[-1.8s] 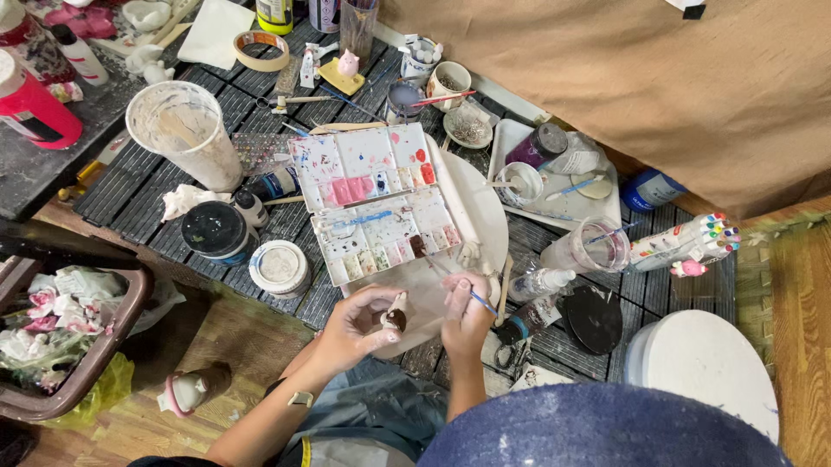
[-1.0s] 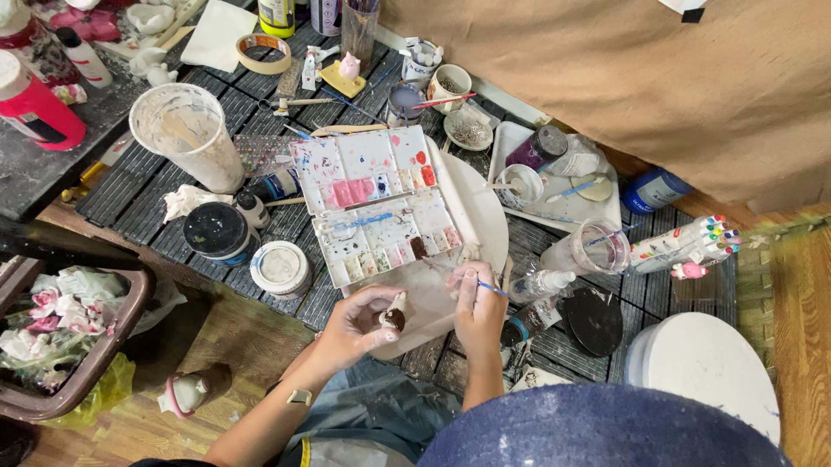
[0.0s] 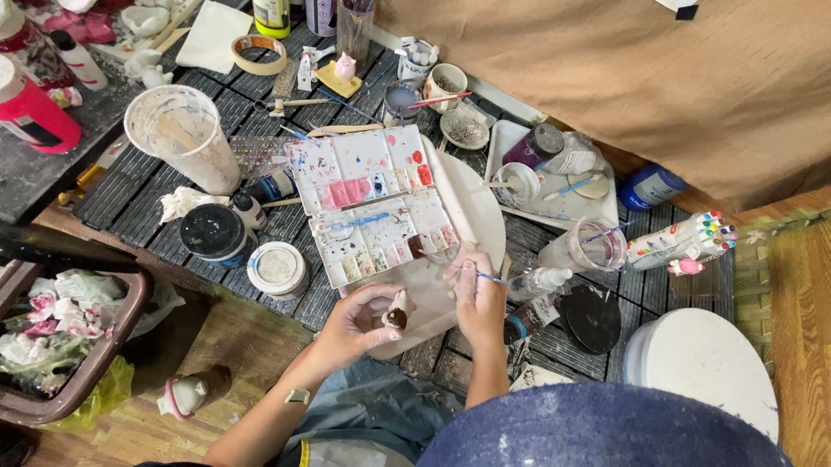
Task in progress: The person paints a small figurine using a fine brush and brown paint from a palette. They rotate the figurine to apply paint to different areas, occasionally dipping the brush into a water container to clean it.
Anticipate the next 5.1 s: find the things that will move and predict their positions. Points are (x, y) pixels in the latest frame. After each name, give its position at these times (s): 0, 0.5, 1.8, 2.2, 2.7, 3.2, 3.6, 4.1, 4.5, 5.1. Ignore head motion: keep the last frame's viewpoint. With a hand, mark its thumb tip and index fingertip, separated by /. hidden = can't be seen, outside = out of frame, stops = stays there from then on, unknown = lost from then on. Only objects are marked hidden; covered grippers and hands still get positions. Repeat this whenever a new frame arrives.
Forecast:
fine blue-handled paintbrush: (467, 270) (498, 287) (469, 345) (476, 347) (481, 352) (480, 344) (478, 339) stops
right hand: (468, 262)/(456, 267) (486, 279)/(488, 277) (472, 339)/(462, 336) (479, 342)/(468, 338) (474, 345)/(463, 341) (478, 338)/(468, 334) (477, 334)/(468, 330) (481, 331)/(469, 329) (480, 333)/(470, 330) (489, 331)/(476, 327)

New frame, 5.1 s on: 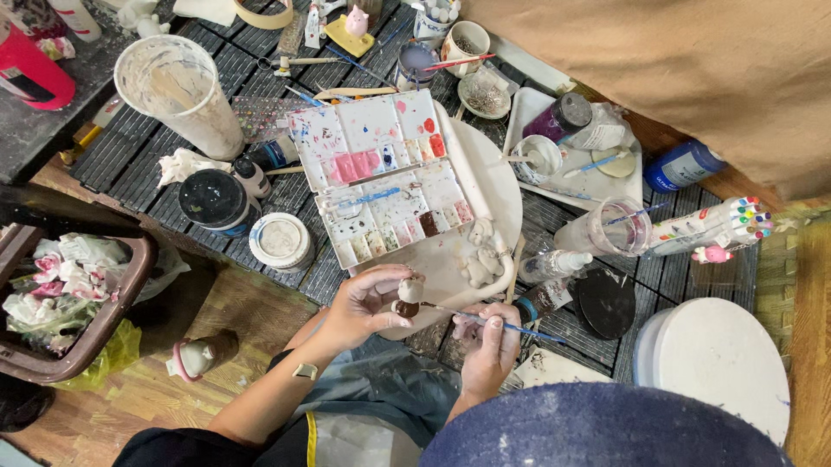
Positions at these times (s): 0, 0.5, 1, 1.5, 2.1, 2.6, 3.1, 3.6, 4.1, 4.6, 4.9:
fine blue-handled paintbrush: (492, 322) (491, 321) (502, 340) (503, 346) (508, 347) (508, 347) (503, 344) (501, 342) (506, 337) stops
left hand: (403, 324)/(409, 275) (405, 324)/(410, 276) (419, 325)/(420, 279) (423, 325)/(426, 286) stops
right hand: (500, 317)/(486, 312) (493, 316)/(481, 313) (508, 334)/(497, 327) (498, 337)/(489, 328) (507, 336)/(497, 329) (504, 336)/(494, 328) (497, 334)/(487, 326) (496, 332)/(486, 324) (506, 329)/(494, 321) (502, 324)/(488, 321) (498, 323)/(485, 319)

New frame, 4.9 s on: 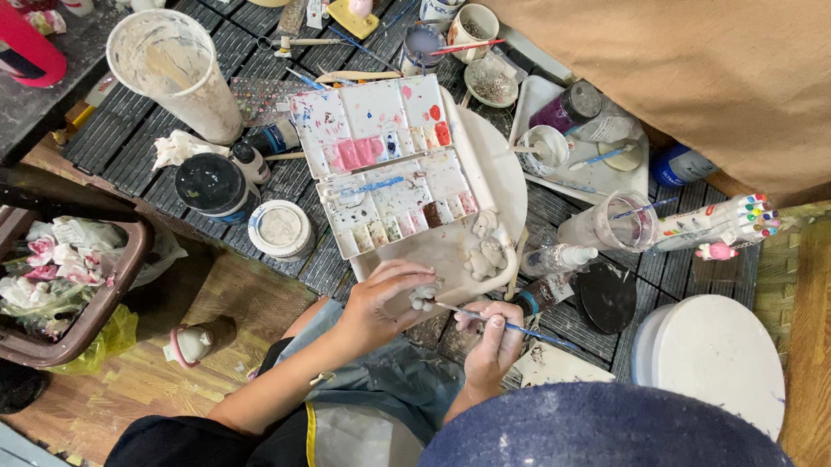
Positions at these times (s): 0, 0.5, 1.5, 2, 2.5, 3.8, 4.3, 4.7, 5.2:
fine blue-handled paintbrush: (506, 324) (507, 322) (510, 316) (515, 321) (505, 334) stops
right hand: (500, 316)/(487, 311) (505, 313)/(493, 309) (512, 308)/(499, 306) (521, 314)/(509, 310) (500, 325)/(491, 317) (494, 322)/(485, 316) stops

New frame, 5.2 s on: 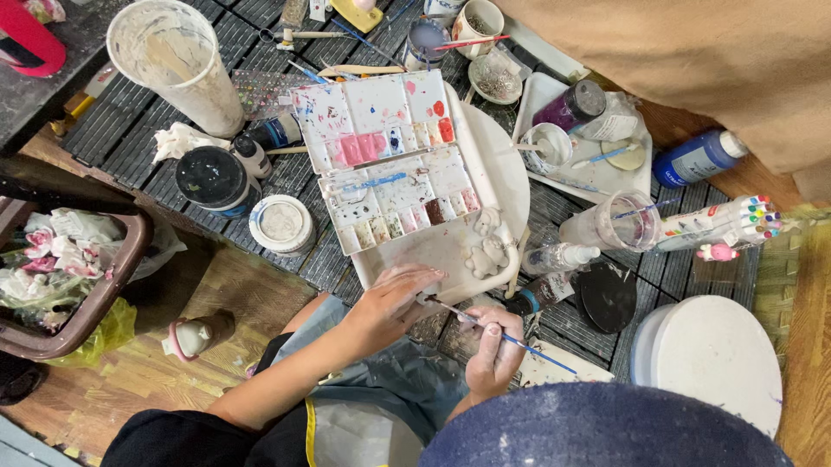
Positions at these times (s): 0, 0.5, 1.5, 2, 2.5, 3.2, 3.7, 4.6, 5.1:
fine blue-handled paintbrush: (500, 335) (497, 335) (490, 343) (481, 350) (483, 348) (487, 345) (498, 345) (533, 289) (484, 251)
left hand: (433, 312)/(440, 275) (435, 315)/(441, 277) (435, 315)/(440, 271) (430, 312)/(436, 267) (430, 313)/(432, 267) (431, 310)/(439, 276) (434, 312)/(440, 281) (421, 309)/(426, 273) (421, 309)/(419, 268)
right hand: (492, 324)/(483, 316) (488, 323)/(480, 317) (481, 332)/(473, 324) (474, 340)/(469, 327) (476, 340)/(474, 329) (477, 337)/(475, 326) (480, 327)/(479, 318) (519, 279)/(516, 271) (461, 244)/(462, 237)

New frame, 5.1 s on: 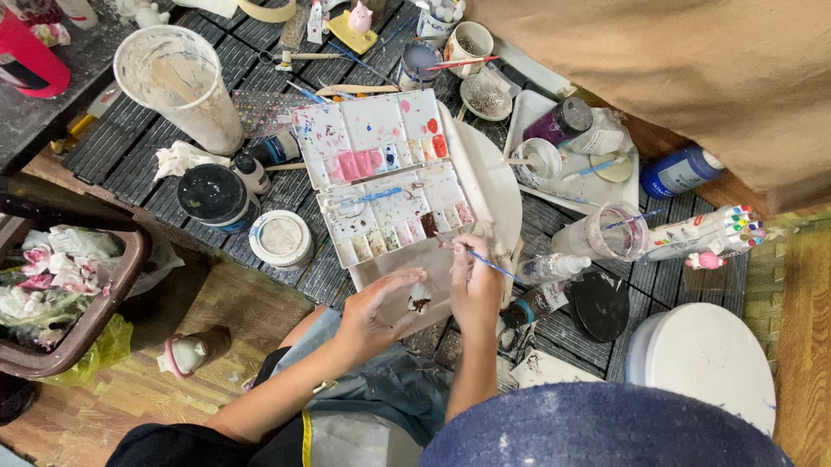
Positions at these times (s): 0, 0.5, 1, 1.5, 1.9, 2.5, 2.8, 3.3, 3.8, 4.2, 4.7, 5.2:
fine blue-handled paintbrush: (480, 258) (506, 357) (472, 353) (473, 353) (472, 353) (469, 355) (485, 350) (498, 352) (496, 341) (503, 341) (502, 344) (479, 351)
left hand: (419, 316)/(417, 276) (428, 319)/(435, 281) (429, 318)/(437, 275) (431, 321)/(436, 276) (432, 320)/(438, 278) (426, 317)/(439, 278) (437, 321)/(437, 275) (436, 318)/(434, 274) stops
right hand: (457, 251)/(458, 245) (512, 348)/(508, 345) (467, 348)/(464, 335) (469, 346)/(467, 334) (465, 342)/(463, 331) (457, 340)/(455, 330) (481, 338)/(471, 329) (477, 335)/(474, 327) (483, 326)/(473, 322) (487, 325)/(478, 320) (485, 326)/(473, 324) (469, 339)/(466, 329)

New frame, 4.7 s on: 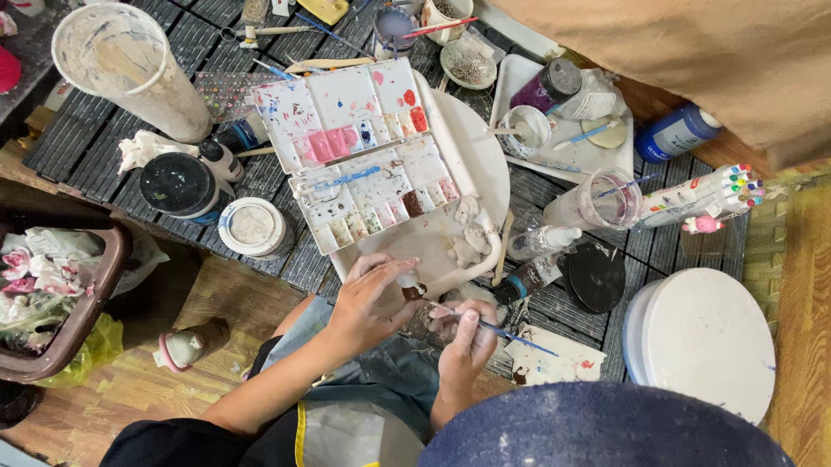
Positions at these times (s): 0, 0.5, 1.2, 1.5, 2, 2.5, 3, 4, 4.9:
fine blue-handled paintbrush: (492, 328) (467, 337) (484, 335) (484, 337) (486, 333) (485, 331) (478, 331) (489, 314) (481, 325)
right hand: (474, 311)/(461, 309) (457, 325)/(454, 315) (468, 321)/(459, 314) (453, 312)/(447, 306) (464, 316)/(457, 307) (462, 309)/(454, 304) (456, 309)/(451, 303) (455, 296)/(456, 295) (449, 296)/(453, 300)

